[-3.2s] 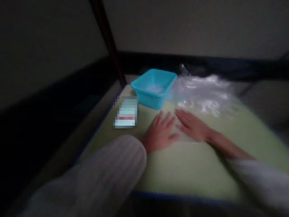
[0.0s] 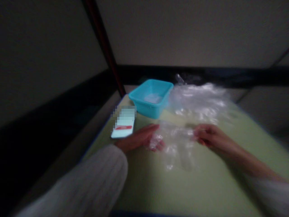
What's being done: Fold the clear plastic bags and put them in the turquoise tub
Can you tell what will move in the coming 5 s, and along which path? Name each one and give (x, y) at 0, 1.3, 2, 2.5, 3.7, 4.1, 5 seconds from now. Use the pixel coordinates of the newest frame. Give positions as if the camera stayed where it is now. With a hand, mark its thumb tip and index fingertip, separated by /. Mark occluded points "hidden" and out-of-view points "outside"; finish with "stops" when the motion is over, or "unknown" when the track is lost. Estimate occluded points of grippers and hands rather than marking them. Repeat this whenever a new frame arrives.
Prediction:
clear plastic bag: (175, 143) (176, 149) (179, 150) (180, 147) (177, 149) (177, 139) (174, 134)
left hand: (159, 128)/(162, 133) (152, 129)/(153, 123) (169, 142)/(173, 144) (169, 142)/(173, 145) (169, 142)/(173, 145) (160, 134)/(161, 132) (164, 140)/(158, 127)
right hand: (192, 132)/(196, 137) (192, 162)/(184, 129) (204, 169)/(205, 170) (206, 166)/(205, 171) (203, 159)/(191, 155) (199, 146)/(195, 147) (189, 129)/(190, 124)

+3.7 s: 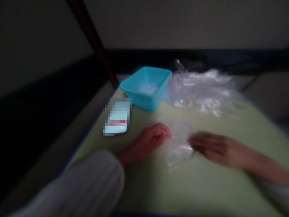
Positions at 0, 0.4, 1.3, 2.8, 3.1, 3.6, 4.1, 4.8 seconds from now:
clear plastic bag: (176, 143) (176, 133) (173, 127) (172, 125) (175, 130) (173, 131) stops
left hand: (167, 137)/(172, 140) (157, 128)/(159, 125) (162, 134)/(156, 120) (160, 135)/(165, 128) (156, 132)/(162, 127) (184, 172)/(190, 144) (186, 180)/(191, 144) (184, 179)/(193, 149)
right hand: (204, 153)/(191, 150) (200, 140)/(195, 141) (190, 122)/(190, 117) (181, 133)/(182, 117) (197, 124)/(194, 123) (207, 149)/(195, 150) (203, 150)/(190, 150) (204, 149)/(190, 149)

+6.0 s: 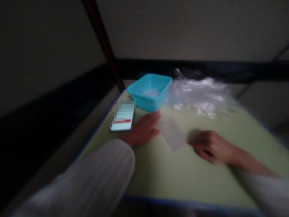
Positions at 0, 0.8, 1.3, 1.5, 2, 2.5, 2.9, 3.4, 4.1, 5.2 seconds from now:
clear plastic bag: (173, 133) (173, 134) (176, 136) (176, 136) (176, 130) (176, 130) (174, 130) (177, 133) (174, 132) (180, 131)
left hand: (159, 131)/(161, 117) (170, 150)/(170, 149) (170, 149)/(171, 148) (169, 147)/(171, 149) (167, 136)/(167, 138) (170, 132)/(168, 130) (170, 130)/(168, 125) (178, 146)/(179, 127) (174, 151)/(175, 129) (172, 134)/(170, 140)
right hand: (196, 149)/(188, 149) (191, 151)/(192, 155) (189, 150)/(183, 148) (189, 154)/(180, 147) (182, 131)/(187, 133) (183, 137)/(179, 125) (175, 149)/(172, 126) (175, 150)/(174, 124) (175, 154)/(174, 127) (189, 124)/(191, 123)

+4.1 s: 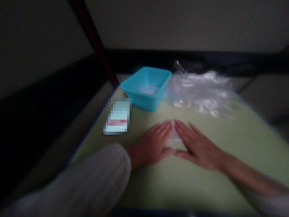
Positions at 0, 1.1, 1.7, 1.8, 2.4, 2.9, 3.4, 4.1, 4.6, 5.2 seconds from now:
clear plastic bag: (174, 131) (182, 131) (176, 121) (175, 121) (165, 124) (168, 122) (234, 116) (182, 128) stops
turquoise plastic tub: (146, 89) (146, 89) (146, 89) (146, 89) (147, 87) (146, 81) (163, 84) (206, 131) (205, 131) (203, 131)
left hand: (175, 152)/(175, 128) (172, 134)/(171, 141) (170, 126)/(171, 128) (164, 118)/(164, 120) (140, 95)/(138, 101) (127, 88)/(126, 94) (119, 89)/(124, 92) (169, 126)/(170, 129) (167, 126)/(168, 129) (165, 124)/(168, 126)
right hand: (176, 155)/(175, 126) (191, 125)/(193, 123) (177, 122)/(177, 119) (176, 121)/(175, 119) (166, 126)/(165, 126) (169, 124)/(170, 126) (235, 110)/(245, 122) (200, 120)/(187, 122) (190, 126)/(178, 127) (189, 141)/(182, 144)

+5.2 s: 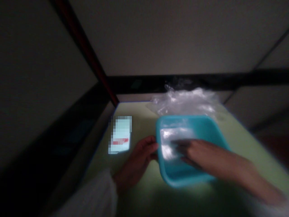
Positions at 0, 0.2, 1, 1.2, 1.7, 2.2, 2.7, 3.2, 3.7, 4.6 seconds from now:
clear plastic bag: (175, 143) (175, 144) (175, 144) (174, 143) (173, 138) (160, 122) (142, 106) stops
turquoise plastic tub: (191, 149) (192, 150) (192, 149) (191, 148) (188, 142) (170, 117) (143, 104) stops
clear plastic bag: hidden hidden hidden hidden hidden hidden (184, 105) (182, 118) (185, 151) (176, 153)
left hand: (161, 145)/(164, 145) (162, 146)/(165, 145) (162, 145)/(164, 144) (159, 143)/(162, 141) (156, 139)/(155, 141) (136, 122)/(137, 126) (136, 114)/(133, 117) (140, 114)/(138, 118) (142, 122)/(149, 128) (168, 155)/(174, 152)
right hand: (183, 156)/(177, 158) (184, 163)/(175, 159) (187, 158)/(175, 156) (190, 148)/(179, 148) (194, 150)/(184, 150) (237, 113)/(228, 113) (195, 120)/(190, 112) (189, 130)/(188, 134) (197, 124)/(197, 128) (184, 142)/(174, 138)

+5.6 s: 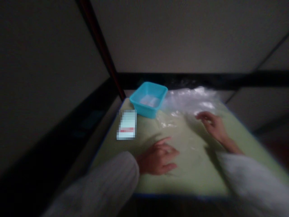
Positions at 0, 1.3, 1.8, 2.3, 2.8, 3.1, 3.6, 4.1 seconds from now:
clear plastic bag: (182, 142) (183, 148) (181, 148) (182, 150) (182, 153) (182, 152) (181, 154) (180, 154)
left hand: (177, 166)/(181, 158) (173, 160)/(174, 142) (171, 166)/(175, 141) (170, 161)/(176, 145) (172, 168)/(179, 151) (171, 169)/(178, 151) (163, 140)/(163, 133) (156, 132)/(156, 136)
right hand: (202, 118)/(196, 117) (182, 142)/(173, 136) (194, 176)/(194, 172) (199, 171)/(197, 177) (178, 143)/(173, 130) (185, 130)/(182, 124) (186, 130)/(185, 130) (191, 127)/(193, 129)

